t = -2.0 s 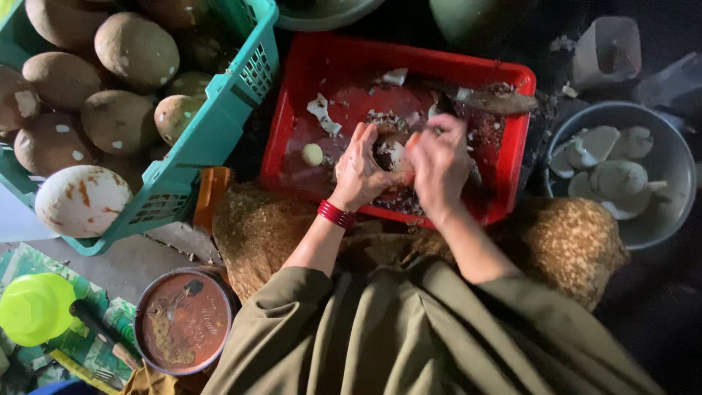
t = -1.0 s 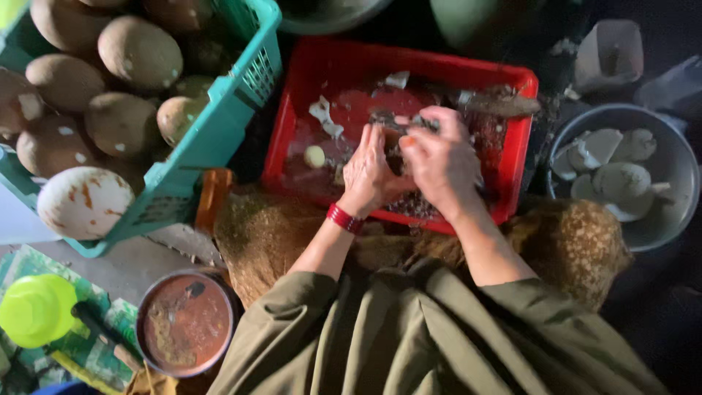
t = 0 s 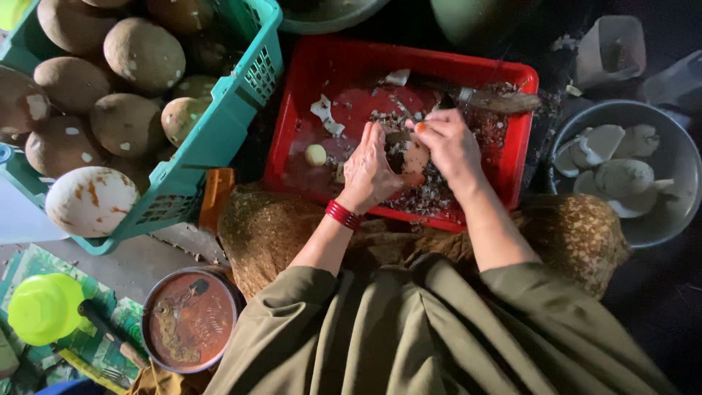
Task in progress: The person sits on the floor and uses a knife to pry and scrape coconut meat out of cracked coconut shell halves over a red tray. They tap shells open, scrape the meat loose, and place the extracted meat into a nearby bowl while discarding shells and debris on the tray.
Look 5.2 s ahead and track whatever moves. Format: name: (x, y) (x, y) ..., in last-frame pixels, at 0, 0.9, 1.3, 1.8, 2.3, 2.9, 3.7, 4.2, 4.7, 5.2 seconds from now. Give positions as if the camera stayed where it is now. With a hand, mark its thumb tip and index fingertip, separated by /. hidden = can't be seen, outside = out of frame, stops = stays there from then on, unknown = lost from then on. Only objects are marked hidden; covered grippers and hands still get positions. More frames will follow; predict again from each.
small dark-handled knife: (410, 114) (423, 120) (409, 107) (375, 156) (412, 119) (420, 124) (400, 117) (388, 139) (411, 112) (400, 123)
left hand: (420, 175)/(380, 118) (421, 178)/(390, 121) (400, 175)/(386, 126) (406, 164)/(397, 116) (405, 176)/(396, 120) (414, 178)/(393, 127) (413, 183)/(396, 128) (418, 172)/(388, 132) (415, 174)/(398, 137) (419, 172)/(401, 122)
right hand: (409, 132)/(404, 129) (432, 142)/(428, 143) (412, 132)/(407, 117) (397, 163)/(392, 143) (406, 139)/(409, 134) (408, 136)/(414, 136) (404, 133)/(407, 131) (414, 156)/(410, 141) (417, 137)/(417, 138) (407, 137)/(414, 137)

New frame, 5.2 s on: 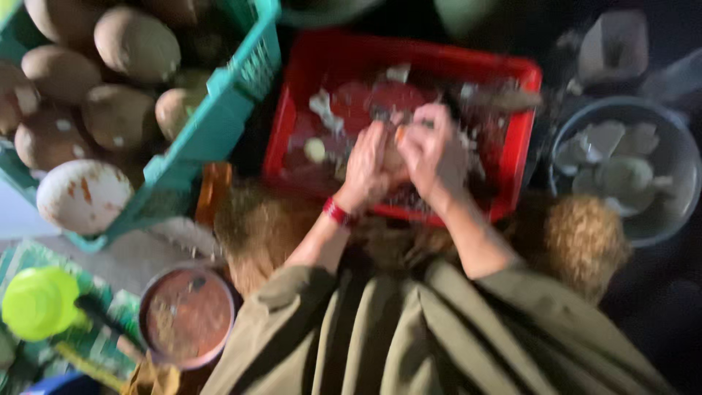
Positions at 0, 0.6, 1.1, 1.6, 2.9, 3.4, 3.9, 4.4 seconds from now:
small dark-handled knife: (400, 118) (423, 100) (399, 127) (389, 137) (423, 114) (465, 111) (450, 119) hidden
rounded piece of coconut meat: (393, 150) (390, 142) (389, 142) (385, 150) (399, 152) (339, 74) (344, 12) hidden
handful of white coconut meat pieces: hidden hidden hidden hidden hidden hidden outside (352, 3)
left hand: (419, 168)/(401, 117) (406, 160)/(398, 117) (398, 151)/(378, 110) (389, 158)/(385, 111) (411, 166)/(399, 126) (348, 73)/(340, 59) outside/(333, 1) (371, 27)/outside
right hand: (407, 132)/(414, 132) (435, 117)/(421, 114) (403, 145)/(403, 126) (402, 147)/(399, 127) (417, 123)/(422, 117) (468, 129)/(458, 127) (437, 141)/(441, 139) outside

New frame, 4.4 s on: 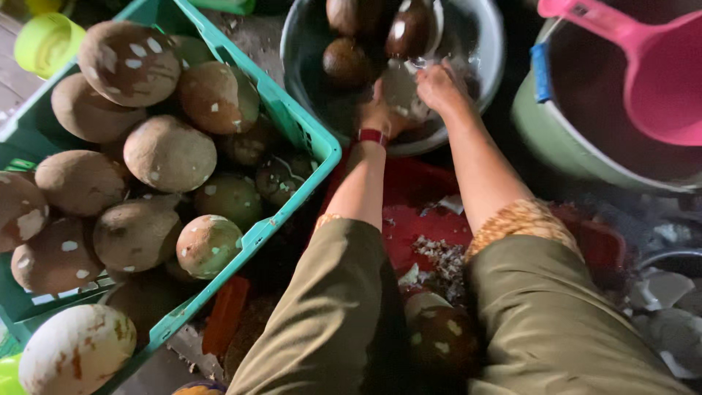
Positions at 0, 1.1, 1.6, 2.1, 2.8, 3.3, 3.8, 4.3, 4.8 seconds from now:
handful of white coconut meat pieces: (404, 88) (396, 77) (431, 139) (660, 284) (679, 357) stops
jagged brown-skinned coconut meat piece: (365, 228) (365, 228) (365, 228) (365, 228) (365, 228) (365, 228) (361, 220) (432, 330) outside
left hand: (420, 115)/(382, 63) (374, 70)/(389, 54) (432, 117)/(424, 99) (685, 317)/(667, 243) (493, 191)/(483, 144) (341, 203)/(332, 185) (357, 202)/(347, 188) (376, 238)/(380, 224) (414, 300)/(408, 288)
right hand: (409, 65)/(421, 61) (396, 47)/(403, 31) (452, 107)/(434, 102) outside/(643, 253) outside outside (617, 329)/(618, 324) (491, 239)/(496, 213) (497, 241)/(498, 226)

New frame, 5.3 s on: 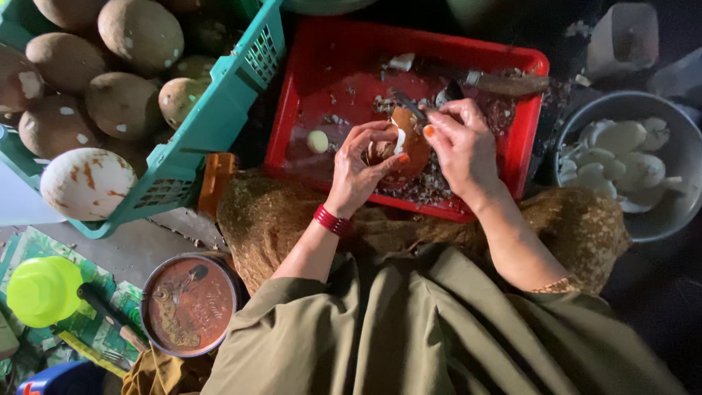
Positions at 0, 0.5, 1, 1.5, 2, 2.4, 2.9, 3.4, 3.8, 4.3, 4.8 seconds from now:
small dark-handled knife: (414, 110) (393, 125) (431, 91) (388, 126) (423, 99) (387, 125) (407, 103) (397, 111) (439, 101) (391, 115) (404, 93)
jagged brown-skinned coconut meat piece: (401, 132) (394, 122) (415, 127) (396, 138) (410, 130) (396, 136) (415, 132) (401, 126) (417, 131) (402, 139) (406, 129)
left hand: (405, 156)/(393, 132) (405, 155)/(402, 139) (406, 150)/(408, 133) (411, 155)/(407, 133) (412, 154)/(411, 136) (409, 154)/(407, 133) (409, 154)/(410, 134) (411, 152)/(412, 134) (407, 149)/(406, 133) (410, 150)/(405, 107) (406, 157)/(402, 116)
right hand: (424, 132)/(423, 111) (414, 141)/(406, 116) (444, 117)/(434, 109) (414, 140)/(411, 116) (428, 120)/(426, 106) (411, 138)/(407, 115) (420, 121)/(422, 114) (418, 123)/(416, 105) (430, 116)/(425, 123) (416, 138)/(412, 117) (412, 121)/(411, 121)

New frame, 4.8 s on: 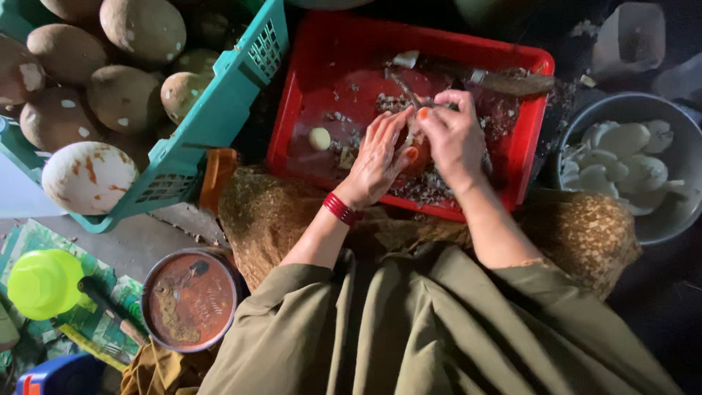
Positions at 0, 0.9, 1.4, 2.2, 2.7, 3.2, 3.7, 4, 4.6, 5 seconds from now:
small dark-handled knife: (408, 92) (420, 110) (406, 110) (413, 108) (411, 107) (395, 114) (406, 103) (421, 116) (431, 82) (420, 116)
jagged brown-skinned coconut meat piece: (410, 129) (405, 134) (405, 134) (403, 130) (404, 139) (398, 139) (405, 138) stops
left hand: (408, 156)/(405, 115) (408, 152)/(406, 113) (406, 150)/(405, 114) (412, 142)/(395, 122) (418, 158)/(408, 128) (415, 154)/(407, 126) (414, 155)/(407, 129) (415, 154)/(407, 129) (408, 167)/(394, 132) (417, 153)/(405, 117)
right hand: (415, 120)/(415, 120) (421, 125)/(418, 128) (417, 123)/(416, 106) (429, 133)/(420, 135) (423, 128)/(427, 120) (416, 134)/(417, 119) (416, 121)/(419, 120) (428, 125)/(429, 126) (445, 113)/(430, 110) (421, 130)/(420, 125)

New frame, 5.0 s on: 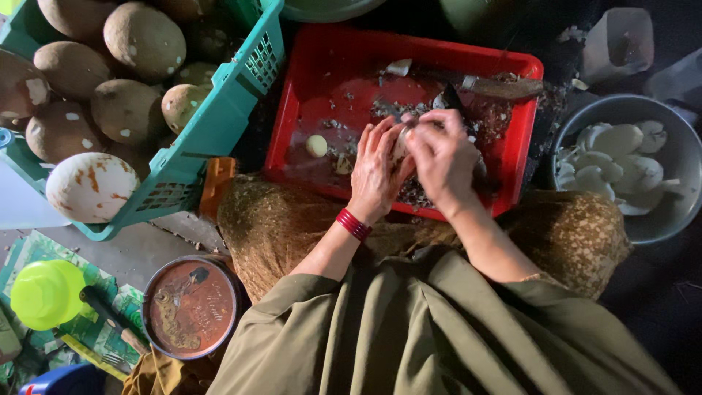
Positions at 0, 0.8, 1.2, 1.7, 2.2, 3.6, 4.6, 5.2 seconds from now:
small dark-handled knife: (415, 121) (400, 100) (416, 107) (418, 114) (417, 124) hidden hidden hidden
jagged brown-skinned coconut meat piece: (400, 144) (403, 140) (404, 143) (399, 141) (399, 145) (365, 31) (337, 0) (589, 132)
left hand: (412, 157)/(400, 123) (409, 160)/(404, 125) (413, 158)/(405, 126) (409, 158)/(407, 126) (407, 158)/(404, 125) (381, 100)/(338, 47) (368, 104)/(348, 78) (344, 106)/(330, 85)
right hand: (415, 134)/(415, 130) (415, 124)/(417, 120) (418, 123)/(416, 121) (418, 127)/(414, 115) (412, 131)/(413, 132) (368, 46)/(376, 8) (342, 9)/outside (592, 120)/(595, 107)

